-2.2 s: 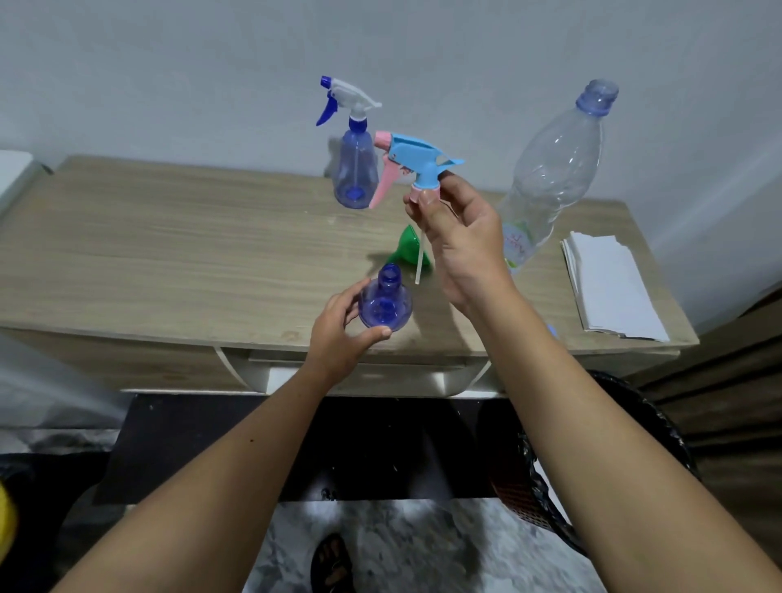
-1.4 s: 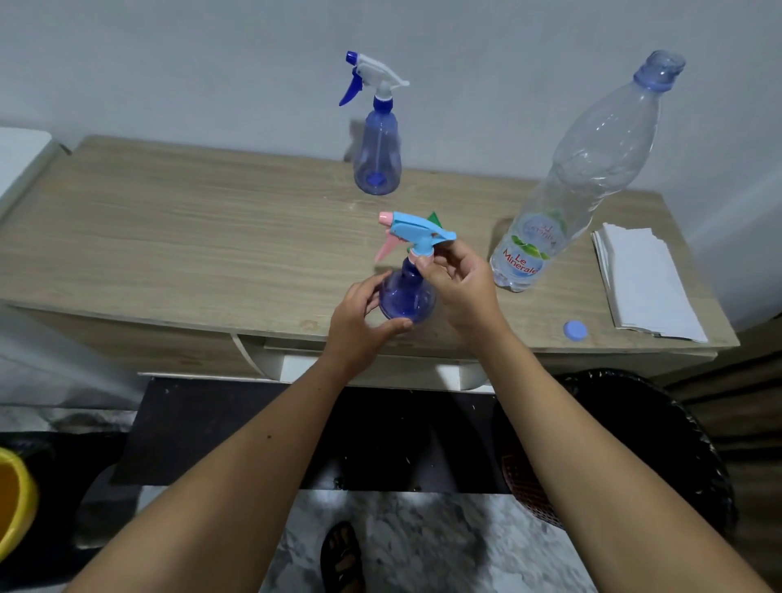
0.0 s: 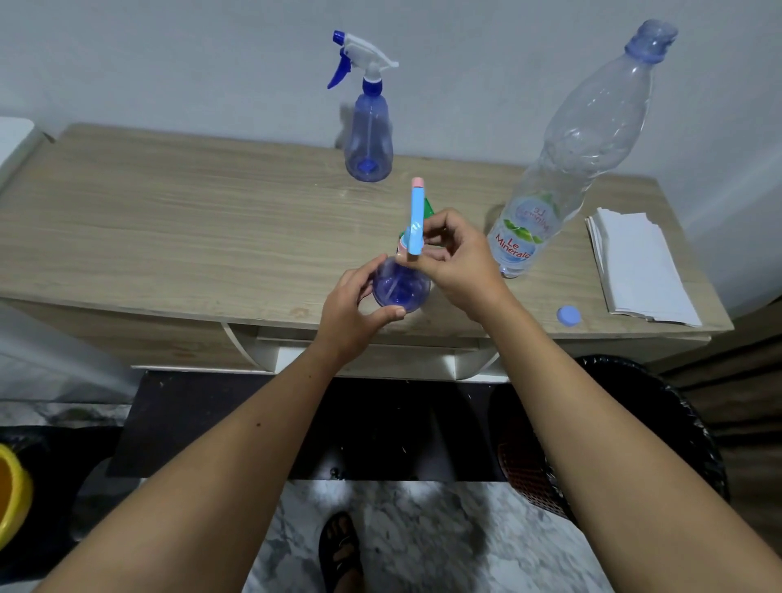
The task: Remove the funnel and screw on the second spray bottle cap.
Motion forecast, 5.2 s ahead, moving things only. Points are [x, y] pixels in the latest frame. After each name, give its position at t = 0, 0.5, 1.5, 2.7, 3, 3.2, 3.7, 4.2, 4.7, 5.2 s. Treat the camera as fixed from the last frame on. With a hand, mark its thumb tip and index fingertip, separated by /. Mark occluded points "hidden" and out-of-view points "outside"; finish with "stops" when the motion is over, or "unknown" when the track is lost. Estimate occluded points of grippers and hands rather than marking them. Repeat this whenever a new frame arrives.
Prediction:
round purple spray bottle: [400, 282] [399, 281] [400, 282] [396, 283] [386, 284] [370, 307] [353, 327] [357, 334] [367, 337] [371, 324]
blue and pink spray head: [417, 220] [416, 219] [415, 222] [423, 221] [415, 211] [377, 211] [319, 234] [325, 241] [332, 241] [334, 226]
left hand: [407, 314]/[385, 260] [407, 312]/[382, 259] [407, 311]/[381, 259] [408, 324]/[361, 261] [314, 293]/[280, 246] [279, 282]/[253, 251] [271, 273]/[244, 242] stops
right hand: [399, 262]/[416, 236] [402, 259]/[418, 236] [399, 257]/[412, 238] [397, 250]/[449, 216] [395, 238]/[433, 197] [367, 239]/[382, 207] [310, 237]/[316, 256] [313, 244]/[333, 262] [320, 243]/[338, 257] [320, 234]/[328, 232]

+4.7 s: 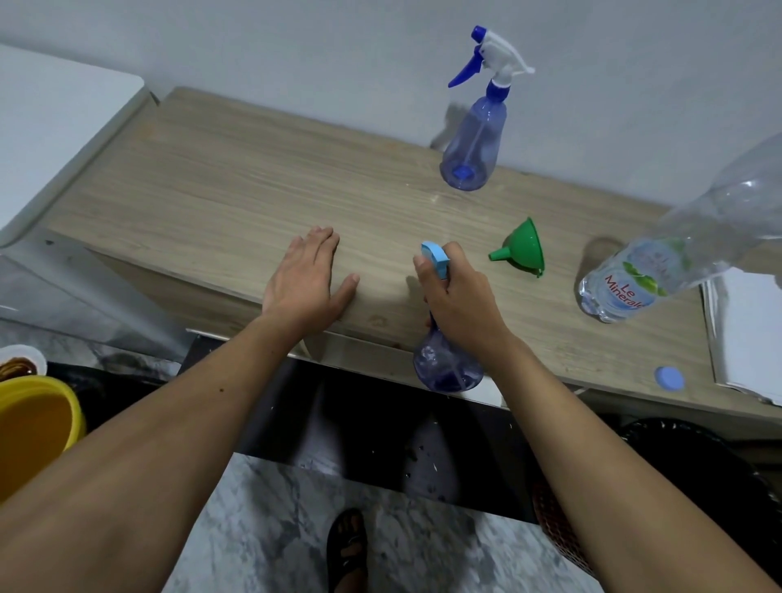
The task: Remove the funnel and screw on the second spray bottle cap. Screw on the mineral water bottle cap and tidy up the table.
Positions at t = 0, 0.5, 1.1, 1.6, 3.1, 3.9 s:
round purple spray bottle: [446, 361] [456, 350] [451, 287] [408, 178] [397, 149] [397, 149]
blue and pink spray head: [435, 257] [445, 243] [477, 201] [426, 94] [399, 73] [399, 73]
left hand: [353, 274]/[329, 233] [355, 275]/[333, 236] [455, 317]/[446, 256] [420, 207]/[398, 153] [399, 202]/[358, 147] [638, 271]/[609, 213]
right hand: [421, 256]/[434, 272] [429, 249]/[432, 246] [475, 221]/[482, 211] [427, 109]/[433, 102] [418, 137]/[433, 125] [637, 400]/[649, 393]

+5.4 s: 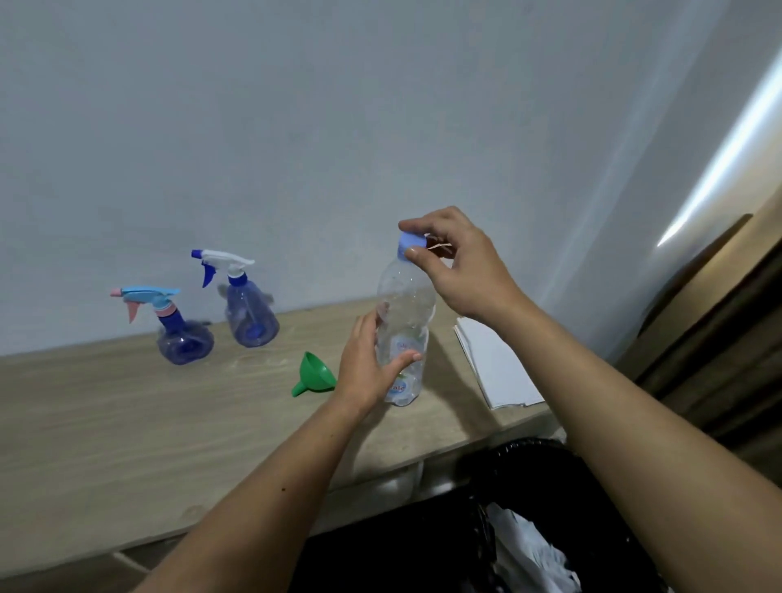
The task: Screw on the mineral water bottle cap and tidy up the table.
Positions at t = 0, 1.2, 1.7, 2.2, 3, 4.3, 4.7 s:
clear mineral water bottle: [404, 320] [406, 325] [407, 327] [409, 325] [414, 314] [355, 250] [348, 247]
light blue bottle cap: [412, 245] [414, 249] [414, 252] [420, 250] [420, 246] [347, 182] [345, 183]
green funnel: [314, 375] [314, 375] [314, 375] [314, 375] [314, 375] [312, 322] [313, 320]
left hand: [424, 351]/[390, 309] [421, 354]/[395, 315] [422, 354]/[394, 318] [426, 357]/[394, 314] [328, 399]/[288, 363] [319, 336]/[301, 304] [319, 329]/[301, 305]
right hand: [413, 249]/[405, 229] [393, 255]/[416, 245] [398, 254]/[420, 253] [403, 266]/[423, 245] [382, 391]/[429, 345] [339, 310]/[371, 280] [332, 304]/[363, 275]

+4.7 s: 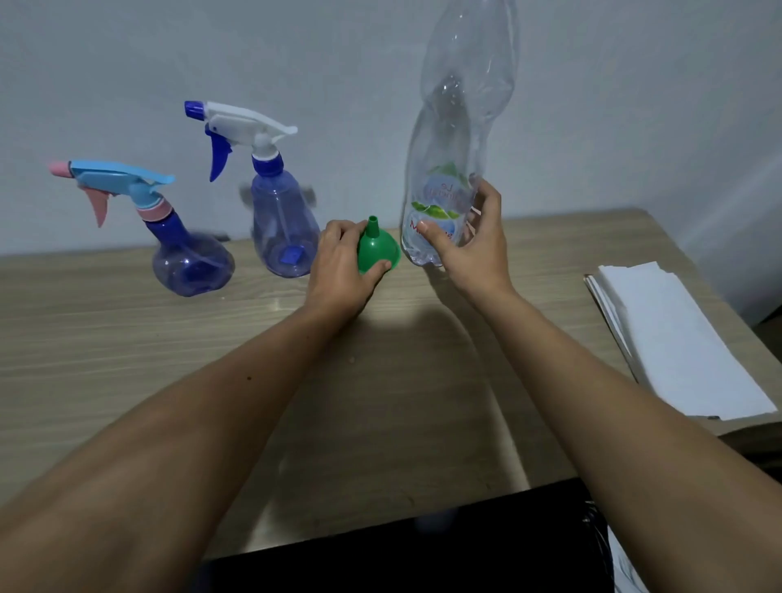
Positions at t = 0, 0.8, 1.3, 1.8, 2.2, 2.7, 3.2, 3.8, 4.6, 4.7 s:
clear mineral water bottle: [455, 128] [442, 155] stops
white paper tissue: [678, 341] [678, 341] [678, 341] [696, 336] [711, 333] [502, 363] [280, 423] [280, 468] [205, 498] [174, 506]
left hand: [385, 263]/[359, 224] [430, 312]/[409, 273] [608, 324]/[618, 296] [629, 327]/[631, 325] [636, 310]/[629, 313] [460, 344]/[450, 336] [241, 453]/[232, 447] [246, 450]/[231, 405] [189, 508]/[183, 439] [148, 515]/[148, 440]
right hand: [416, 226]/[466, 183] [519, 283]/[557, 250] [678, 384]/[698, 375] [686, 389]/[688, 392] [716, 376]/[713, 382] [542, 368]/[539, 370] [355, 427]/[353, 426] [332, 446]/[328, 417] [249, 503]/[257, 432] [217, 510]/[228, 438]

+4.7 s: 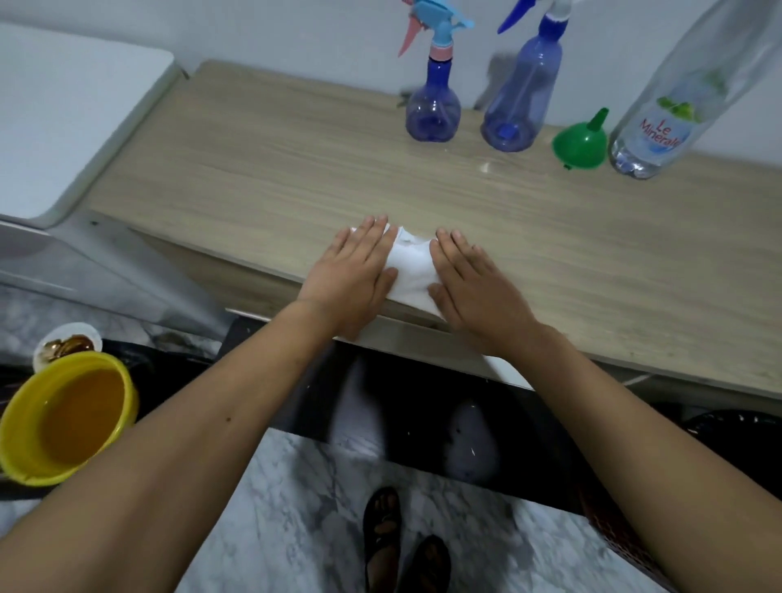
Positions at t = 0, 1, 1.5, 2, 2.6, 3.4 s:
white paper tissue: [412, 267] [404, 177] [471, 190] [577, 231] [640, 297] [669, 395]
left hand: [391, 268]/[387, 228] [387, 177]/[377, 142] [452, 189]/[435, 154] [550, 226]/[537, 186] [610, 293]/[592, 245] [626, 380]/[640, 365]
right hand: [433, 283]/[437, 248] [426, 186]/[429, 150] [496, 205]/[499, 170] [603, 250]/[604, 211] [675, 322]/[671, 278] [689, 408]/[686, 390]

